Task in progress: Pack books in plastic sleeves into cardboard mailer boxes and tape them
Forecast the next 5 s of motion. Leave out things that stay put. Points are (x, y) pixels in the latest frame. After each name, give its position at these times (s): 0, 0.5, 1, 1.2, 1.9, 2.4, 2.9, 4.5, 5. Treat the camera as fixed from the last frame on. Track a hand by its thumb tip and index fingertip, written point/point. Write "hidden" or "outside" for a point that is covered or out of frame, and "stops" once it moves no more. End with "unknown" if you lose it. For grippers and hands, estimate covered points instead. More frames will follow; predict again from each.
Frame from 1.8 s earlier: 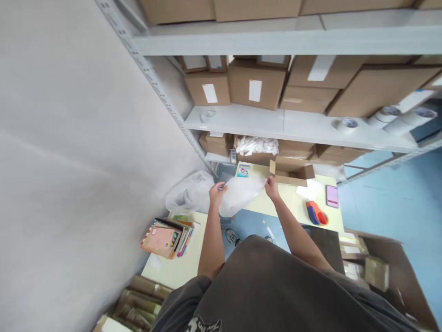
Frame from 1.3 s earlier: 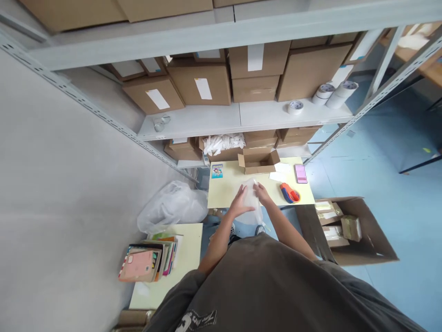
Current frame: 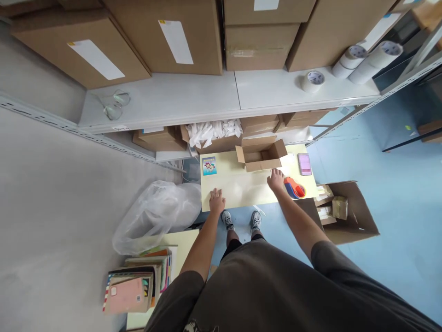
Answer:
translucent white plastic sleeve: (243, 189) (240, 191) (235, 191) (235, 191) (235, 191) (235, 191) (237, 192) (232, 190) (233, 190)
small blue picture book: (209, 166) (209, 166) (209, 166) (208, 167) (206, 175) (218, 194) (219, 192) hidden hidden
left hand: (224, 200)/(221, 190) (225, 203)/(221, 192) (201, 186)/(196, 177) (202, 178)/(199, 172) (201, 184)/(201, 181) (212, 201)/(210, 198) (213, 199)/(213, 197) (219, 198)/(218, 197) (223, 196)/(222, 194)
right hand: (268, 179)/(269, 171) (260, 199)/(260, 188) (219, 181)/(218, 171) (215, 177)/(214, 168) (211, 180)/(214, 176) (227, 198)/(228, 191) (223, 207)/(220, 196) (226, 196)/(227, 194) (234, 194)/(234, 190)

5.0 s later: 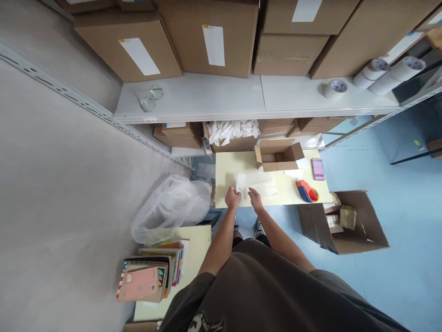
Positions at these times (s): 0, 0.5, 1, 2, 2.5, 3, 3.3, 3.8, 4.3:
translucent white plastic sleeve: (251, 186) (253, 183) (245, 184) (244, 184) (253, 183) (251, 184) (248, 189) (251, 185) (289, 162)
left hand: (238, 193)/(236, 191) (252, 195)/(252, 191) (234, 192)/(234, 193) (244, 192)/(241, 189) (256, 190)/(253, 186) (247, 192)/(247, 188) (245, 193)/(244, 191) (246, 191)/(246, 183) (277, 164)/(273, 158)
right hand: (248, 192)/(247, 188) (257, 191)/(256, 187) (244, 193)/(243, 189) (249, 192)/(248, 188) (261, 185)/(259, 184) (256, 189)/(256, 185) (252, 191)/(254, 189) (256, 186)/(257, 187) (291, 165)/(290, 162)

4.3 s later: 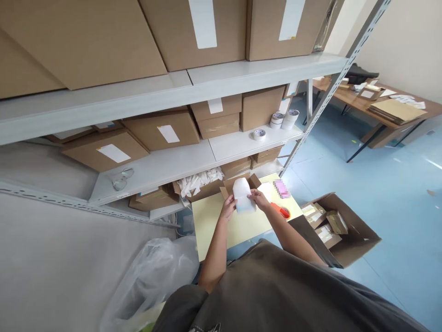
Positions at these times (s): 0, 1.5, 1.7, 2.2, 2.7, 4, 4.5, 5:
translucent white plastic sleeve: (242, 195) (228, 208) (228, 208) (228, 208) hidden hidden hidden hidden
small cardboard mailer box: (251, 184) (234, 204) (230, 209) (229, 208) (231, 208) (236, 211) stops
orange and blue tape dispenser: (282, 211) (282, 211) (282, 211) (282, 211) (282, 211) (279, 209) (273, 203) (247, 208)
left hand: (239, 198)/(237, 193) (216, 214)/(214, 208) (218, 224)/(216, 212) (220, 223)/(219, 218) (219, 214)/(213, 202) (233, 207)/(220, 206) (236, 206)/(224, 208) (237, 208)/(226, 208)
right hand: (248, 195)/(249, 193) (251, 204)/(249, 196) (245, 211)/(241, 204) (243, 216)/(241, 213) (241, 211)/(243, 198) (278, 217)/(277, 213) (275, 209)/(274, 204) (247, 211)/(248, 209)

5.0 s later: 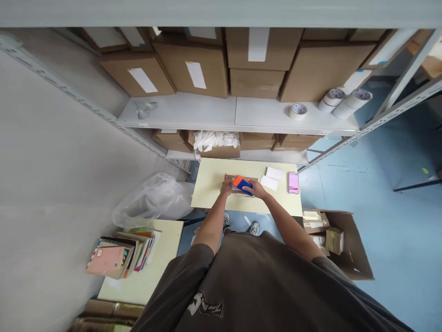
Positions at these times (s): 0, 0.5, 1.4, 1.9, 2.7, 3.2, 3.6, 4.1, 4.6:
small cardboard mailer box: (235, 184) (234, 188) (237, 188) (237, 188) (239, 188) (241, 185) (234, 185) (224, 184) (253, 185)
orange and blue tape dispenser: (243, 184) (244, 186) (248, 186) (248, 186) (246, 185) (281, 190) (245, 181) (233, 181) (275, 189)
left hand: (234, 180)/(226, 176) (232, 176)/(236, 179) (212, 178)/(215, 179) unknown
right hand: (241, 188)/(244, 185) (243, 188)/(246, 187) (246, 188)/(253, 188) (247, 189)/(253, 187) (243, 183)/(251, 186) (278, 189)/(287, 192) (244, 179)/(253, 183) (230, 181)/(240, 180) (272, 188)/(283, 191)

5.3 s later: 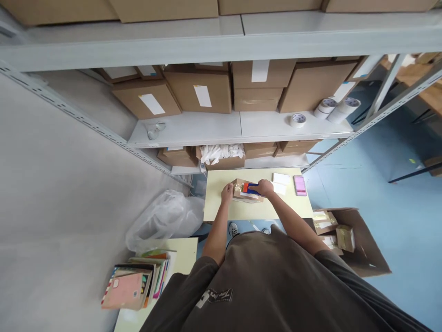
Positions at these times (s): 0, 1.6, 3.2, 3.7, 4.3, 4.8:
small cardboard mailer box: (244, 191) (249, 190) (240, 190) (245, 182) stops
orange and blue tape dispenser: (251, 188) (268, 186) (276, 202) stops
left hand: (231, 183)/(232, 183) (235, 185)/(233, 186) (233, 184)/(231, 184) (239, 187)/(238, 184) (236, 189)/(234, 185) (266, 148)/(265, 141)
right hand: (249, 187)/(258, 188) (264, 186)/(274, 187) (262, 194)/(260, 192) (253, 194)/(253, 187) (255, 197)/(257, 187) (295, 148)/(299, 136)

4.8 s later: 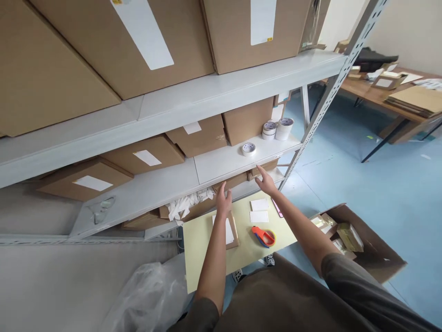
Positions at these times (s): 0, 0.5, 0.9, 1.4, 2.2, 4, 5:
white shipping label: (259, 217) (259, 217) (259, 217) (259, 214) (260, 204) hidden (199, 229)
left hand: (228, 190)/(226, 182) (238, 216)/(236, 210) (251, 216)/(249, 214) (252, 213)/(252, 214) (252, 203)/(253, 204) unknown
right hand: (257, 180)/(255, 166) (268, 209)/(266, 198) (266, 223)/(264, 217) (266, 215)/(266, 209) (268, 207)/(270, 201) (256, 201)/(258, 201) (205, 237)/(214, 237)

